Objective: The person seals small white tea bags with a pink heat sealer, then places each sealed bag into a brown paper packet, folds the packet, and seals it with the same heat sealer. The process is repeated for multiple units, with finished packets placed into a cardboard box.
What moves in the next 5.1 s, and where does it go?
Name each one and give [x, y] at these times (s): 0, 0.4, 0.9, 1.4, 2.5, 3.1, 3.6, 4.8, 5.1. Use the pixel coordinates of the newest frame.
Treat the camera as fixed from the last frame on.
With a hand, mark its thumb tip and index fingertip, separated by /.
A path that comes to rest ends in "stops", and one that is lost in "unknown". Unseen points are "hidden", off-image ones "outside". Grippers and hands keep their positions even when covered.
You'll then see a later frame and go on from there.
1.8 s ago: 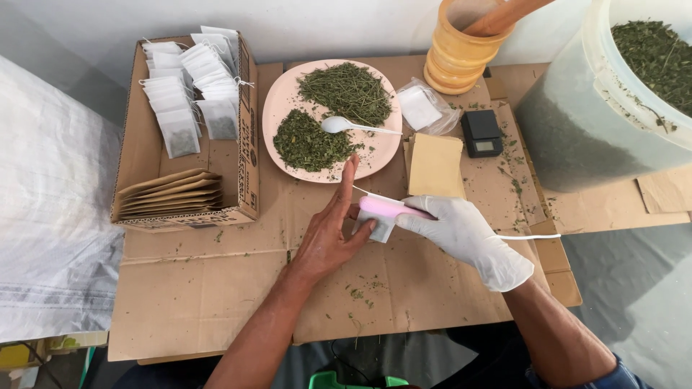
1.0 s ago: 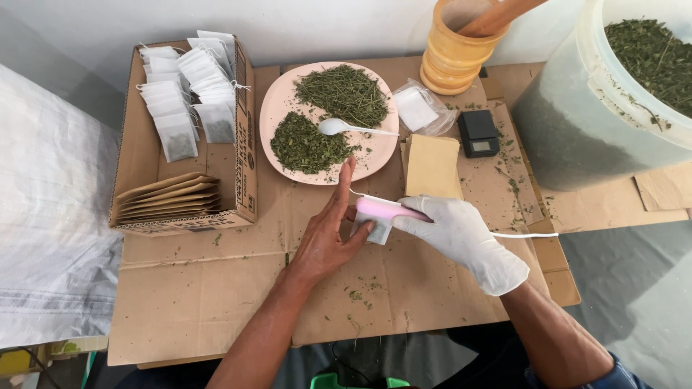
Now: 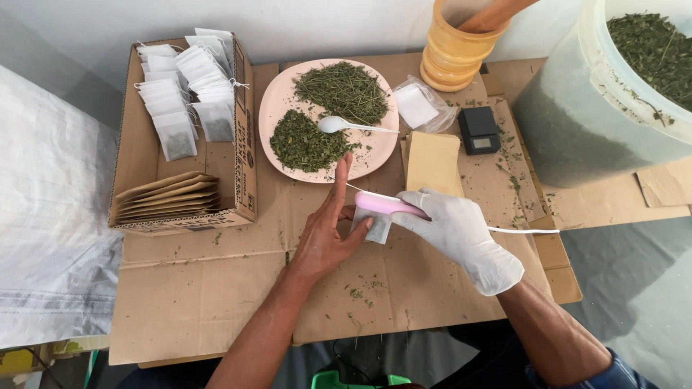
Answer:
pink heat sealer: [399, 207] [398, 207] [399, 205] [399, 205] [399, 206] [395, 213] [400, 239] [403, 243] [403, 243]
white tea bag: [374, 227] [373, 227] [374, 226] [373, 224] [375, 219] [348, 198] [316, 163] [345, 158] [349, 160]
left hand: [368, 219]/[342, 157] [368, 219]/[341, 157] [368, 220]/[341, 158] [369, 219]/[337, 157] [369, 220]/[338, 158] [342, 202]/[296, 148] [312, 165]/[252, 120] [339, 162]/[293, 109] [341, 165]/[299, 111]
right hand: [395, 220]/[399, 200] [396, 219]/[400, 199] [397, 218]/[401, 197] [398, 217]/[401, 197] [400, 211]/[402, 206] [398, 221]/[409, 192] [403, 253]/[406, 217] [437, 200]/[440, 181] [447, 187]/[448, 182]

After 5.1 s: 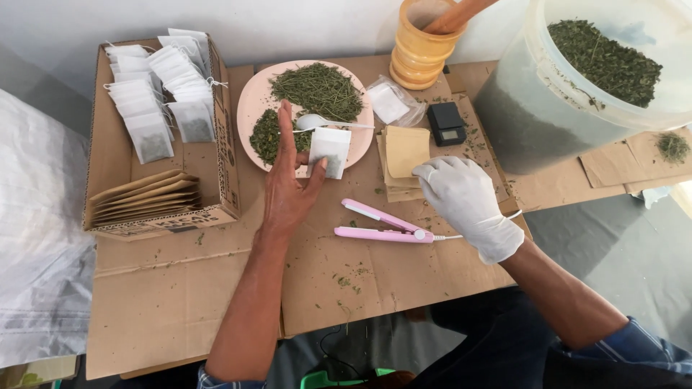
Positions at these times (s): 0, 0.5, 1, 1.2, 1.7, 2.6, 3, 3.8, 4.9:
white tea bag: [330, 152] [331, 152] [355, 163] [384, 182] [370, 183] [400, 158] [380, 189] hidden [398, 214]
brown paper packet: [408, 152] [414, 151] [405, 145] [368, 191] [352, 195] [326, 169] [356, 167] [365, 210] [374, 200]
left hand: [321, 158]/[280, 105] [324, 159]/[282, 106] [344, 170]/[295, 97] [370, 189]/[341, 103] [357, 190]/[331, 114] [318, 170]/[254, 108] [358, 186]/[343, 141] [361, 201]/[361, 188] [366, 195]/[377, 184]
right hand: [421, 177]/[421, 172] [425, 176]/[420, 175] [426, 137]/[420, 129] [395, 163]/[390, 158] [417, 132]/[398, 144] [413, 144]/[399, 135] [377, 155]/[381, 165] [372, 186]/[369, 179] [376, 196]/[386, 195]

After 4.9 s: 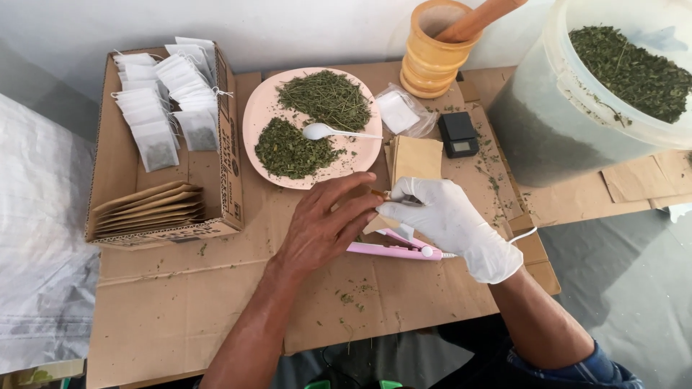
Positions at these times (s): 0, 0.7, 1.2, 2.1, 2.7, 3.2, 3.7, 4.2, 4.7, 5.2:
white tea bag: [403, 230] [397, 222] [393, 216] [385, 241] [395, 231] [403, 223] [402, 223] [396, 228] [414, 210] [436, 188]
brown paper packet: [378, 218] [375, 229] [375, 187] [364, 212] [364, 197] [364, 198] [365, 196] [367, 190] [374, 208] [362, 195]
left hand: [370, 212]/[382, 201] [377, 213]/[382, 208] [386, 234]/[376, 160] [356, 198]/[352, 158] [333, 185]/[340, 172] [333, 187]/[327, 149] [328, 181]/[336, 157] [351, 198]/[327, 140] [383, 232]/[386, 181] [379, 227]/[359, 160]
right hand: [382, 212]/[391, 210] [391, 208]/[387, 201] [405, 188]/[394, 178] [386, 213]/[372, 195] [386, 201]/[375, 188] [379, 208]/[375, 186] [379, 210]/[374, 189] [379, 204]/[379, 185] [388, 208]/[382, 195] [442, 166]/[439, 163]

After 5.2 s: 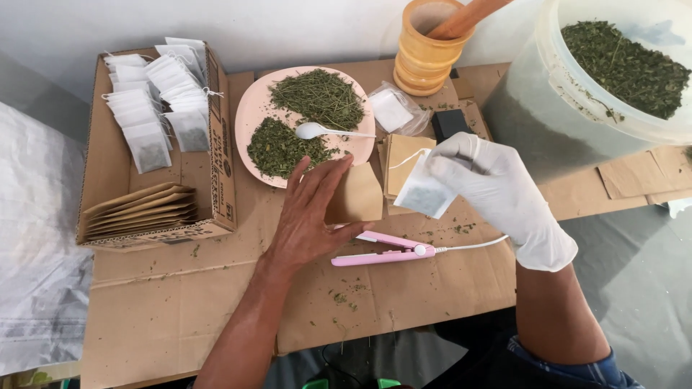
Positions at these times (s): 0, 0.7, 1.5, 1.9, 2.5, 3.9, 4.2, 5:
white tea bag: [428, 186] [383, 223] [390, 232] [392, 232] [396, 231] [400, 242] hidden hidden
brown paper packet: [355, 194] [360, 200] [364, 213] [368, 213] [368, 218] [373, 229] [374, 223] [374, 203]
left hand: [372, 226]/[350, 160] [376, 240]/[359, 164] [360, 210]/[373, 199] [366, 214]/[375, 194] [371, 221]/[374, 202] [377, 215]/[376, 211] [378, 207]/[381, 204] [374, 234]/[397, 169]
right hand: [433, 163]/[431, 161] [384, 201]/[380, 194] [372, 211]/[380, 213] [390, 201]/[383, 206] [384, 205]/[379, 208] [383, 219]/[395, 213] [393, 193]/[402, 186] [393, 210]/[383, 209]

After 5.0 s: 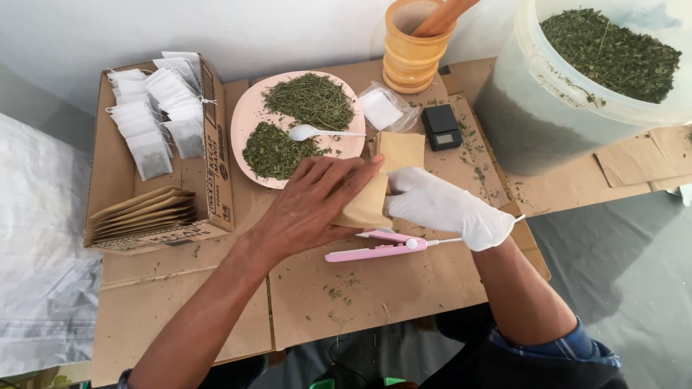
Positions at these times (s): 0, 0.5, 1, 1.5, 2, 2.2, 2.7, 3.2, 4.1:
white tea bag: hidden hidden hidden [377, 192] [385, 184] [384, 176] [370, 166] [358, 169] [355, 182]
brown paper packet: [363, 200] [367, 206] [363, 207] [342, 199] [342, 200] [347, 199] [346, 194] [341, 189] [337, 193]
left hand: [364, 230]/[380, 165] [379, 236]/[385, 177] [378, 234]/[375, 172] [357, 214]/[341, 171] [365, 219]/[335, 171] [375, 222]/[341, 170] [377, 218]/[332, 162] [372, 206]/[324, 161] [364, 191]/[320, 165]
right hand: [383, 206]/[375, 206] [380, 219]/[372, 201] [366, 220]/[358, 201] [366, 180]/[361, 172] [395, 172]/[391, 161] [390, 170]/[385, 159] [374, 164]/[368, 159] [365, 179]/[358, 171] [359, 193]/[351, 166]

